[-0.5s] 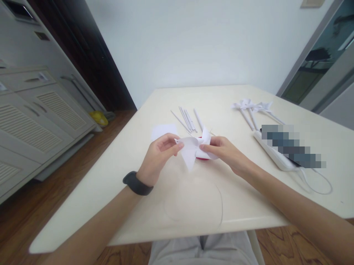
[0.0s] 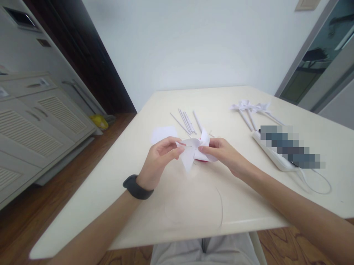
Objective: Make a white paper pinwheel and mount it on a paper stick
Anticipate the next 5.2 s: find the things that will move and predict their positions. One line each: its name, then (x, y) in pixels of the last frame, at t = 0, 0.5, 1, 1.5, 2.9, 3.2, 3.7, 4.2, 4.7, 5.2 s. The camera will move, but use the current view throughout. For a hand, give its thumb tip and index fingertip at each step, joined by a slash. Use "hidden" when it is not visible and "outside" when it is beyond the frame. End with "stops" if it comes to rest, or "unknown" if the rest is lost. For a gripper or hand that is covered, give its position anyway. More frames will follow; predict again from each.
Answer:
white paper pinwheel head: (196, 149) (199, 146) (199, 145) (197, 147) (194, 152) (193, 152) (192, 153) (191, 153) (192, 153) (188, 151)
left hand: (183, 147)/(184, 146) (188, 152)/(192, 149) (190, 153)/(198, 147) (191, 152)/(186, 152) (191, 152)/(190, 142) (191, 152)/(187, 142) (191, 153)/(185, 142) (190, 153)/(183, 143) (191, 154)/(185, 142) (186, 151)/(183, 143)
right hand: (200, 147)/(197, 151) (202, 144)/(198, 147) (203, 144)/(201, 148) (200, 148)/(196, 149) (196, 152)/(196, 156) (196, 152)/(196, 157) (195, 153)/(194, 155) (194, 152)/(195, 156) (194, 153)/(193, 155) (219, 133)/(218, 136)

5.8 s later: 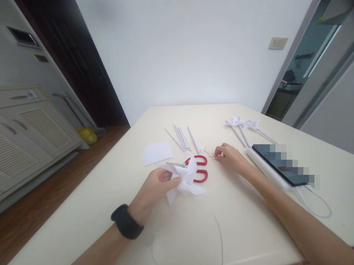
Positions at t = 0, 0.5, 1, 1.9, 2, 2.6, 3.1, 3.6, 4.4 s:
white paper pinwheel head: (186, 177) (188, 184) (182, 188) (179, 190) (179, 191) (179, 192) (181, 189) (183, 184) (184, 179)
small white push pin: (213, 155) (191, 168) hidden hidden hidden hidden hidden hidden (185, 179)
left hand: (184, 176)/(186, 168) (186, 183)/(192, 174) (187, 187)/(193, 177) (187, 190)/(189, 185) (187, 191)/(188, 185) (188, 192)/(185, 181) (187, 192)/(188, 179) (186, 186)/(185, 174) (187, 182)/(184, 171)
right hand: (216, 155)/(218, 156) (201, 169)/(195, 172) (196, 183)/(190, 188) (192, 187)/(189, 195) (191, 187)/(189, 195) (191, 191)/(185, 201) (190, 188)/(183, 192) (192, 183)/(187, 187) (190, 185)/(188, 176)

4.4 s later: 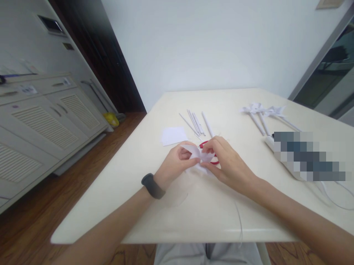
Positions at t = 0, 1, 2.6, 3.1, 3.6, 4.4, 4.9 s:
white paper pinwheel head: (200, 158) (200, 158) (201, 152) (201, 156) (199, 154) (202, 155) (208, 152)
left hand: (203, 160)/(200, 151) (203, 161)/(205, 146) (197, 156)/(198, 144) (202, 156)/(202, 143) (200, 155)/(199, 143) (201, 157)/(199, 146) (178, 138)/(178, 136)
right hand: (205, 163)/(204, 155) (209, 157)/(208, 155) (211, 155)/(210, 159) unknown

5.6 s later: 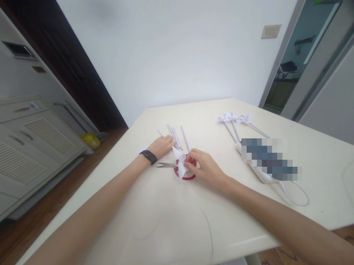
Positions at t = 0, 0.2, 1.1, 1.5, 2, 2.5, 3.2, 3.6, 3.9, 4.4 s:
white paper pinwheel head: (181, 163) (181, 164) (190, 153) (188, 154) (188, 151) (192, 144) (196, 141) (199, 140) (197, 141) (193, 141)
rolled white paper stick: (165, 139) (160, 143) (151, 194) (156, 195) (179, 138) (165, 156) (166, 171) (167, 170) (166, 171) (165, 174)
left hand: (175, 151)/(177, 145) (170, 147)/(171, 147) (162, 154)/(163, 154) (156, 160)/(163, 157) (156, 161)/(156, 162) (157, 176)/(161, 175) (155, 193)/(158, 189) (155, 192)/(158, 189) (156, 193)/(159, 190) (156, 197)/(164, 193)
right hand: (188, 164)/(188, 167) (187, 165)/(187, 168) (195, 152)/(195, 158) (193, 152)/(194, 159) (194, 153)/(193, 158) (198, 149)/(196, 153) (202, 145)/(200, 148) (203, 143)/(201, 146) (202, 146)/(201, 149) (201, 144)/(199, 149)

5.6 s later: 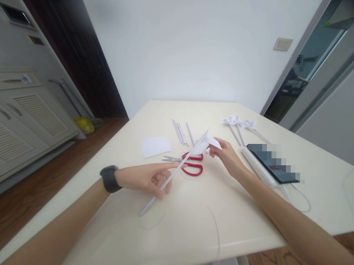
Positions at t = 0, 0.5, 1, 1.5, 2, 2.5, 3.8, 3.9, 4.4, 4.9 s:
white paper pinwheel head: (206, 144) (198, 142) (195, 157) (186, 157) (192, 155) (194, 156) (193, 158) stops
rolled white paper stick: (174, 174) (176, 194) (201, 210) (186, 214) (179, 217) (169, 217) (166, 217) stops
left hand: (167, 199)/(183, 164) (166, 207)/(188, 175) (185, 170)/(188, 170) (185, 164)/(186, 172) (181, 161)/(184, 169) (183, 165)/(189, 176) (183, 165)/(189, 180) (184, 165)/(189, 181) (184, 165)/(187, 181) (184, 166)/(186, 182)
right hand: (209, 145)/(208, 149) (208, 145)/(206, 145) (203, 153)/(198, 152) (197, 158)/(191, 150) (201, 156)/(201, 152) (202, 159)/(197, 155) (198, 158)/(196, 158) (199, 158)/(197, 158) stops

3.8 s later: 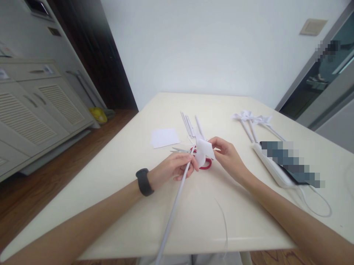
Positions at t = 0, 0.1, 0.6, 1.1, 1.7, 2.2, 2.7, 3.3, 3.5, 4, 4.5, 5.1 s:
white paper pinwheel head: (203, 150) (204, 150) (204, 150) (204, 151) (205, 155) (202, 154) (191, 135) (177, 123) (203, 102) (224, 88) (247, 70) (230, 101)
rolled white paper stick: (176, 204) (176, 204) (176, 204) (175, 204) (176, 205) (170, 211) (177, 201) (189, 184) (199, 158) (209, 137) (228, 115) (228, 126)
left hand: (194, 155)/(199, 171) (194, 156)/(199, 172) (194, 156)/(197, 172) (195, 157)/(197, 173) (198, 162)/(194, 181) (199, 160)/(196, 170) (190, 149)/(191, 153) (182, 139)/(185, 143) (191, 148)/(192, 151) (195, 163)/(193, 164) (196, 167)/(194, 168) (197, 167)/(195, 168)
right hand: (209, 150)/(207, 150) (210, 150)/(207, 150) (210, 152)/(208, 151) (209, 152)/(208, 153) (208, 155)/(208, 157) (207, 151)/(211, 154) (217, 140)/(215, 150) (193, 208)/(192, 210) (196, 175)/(195, 179) (205, 155)/(202, 157) (218, 140)/(213, 136) unknown

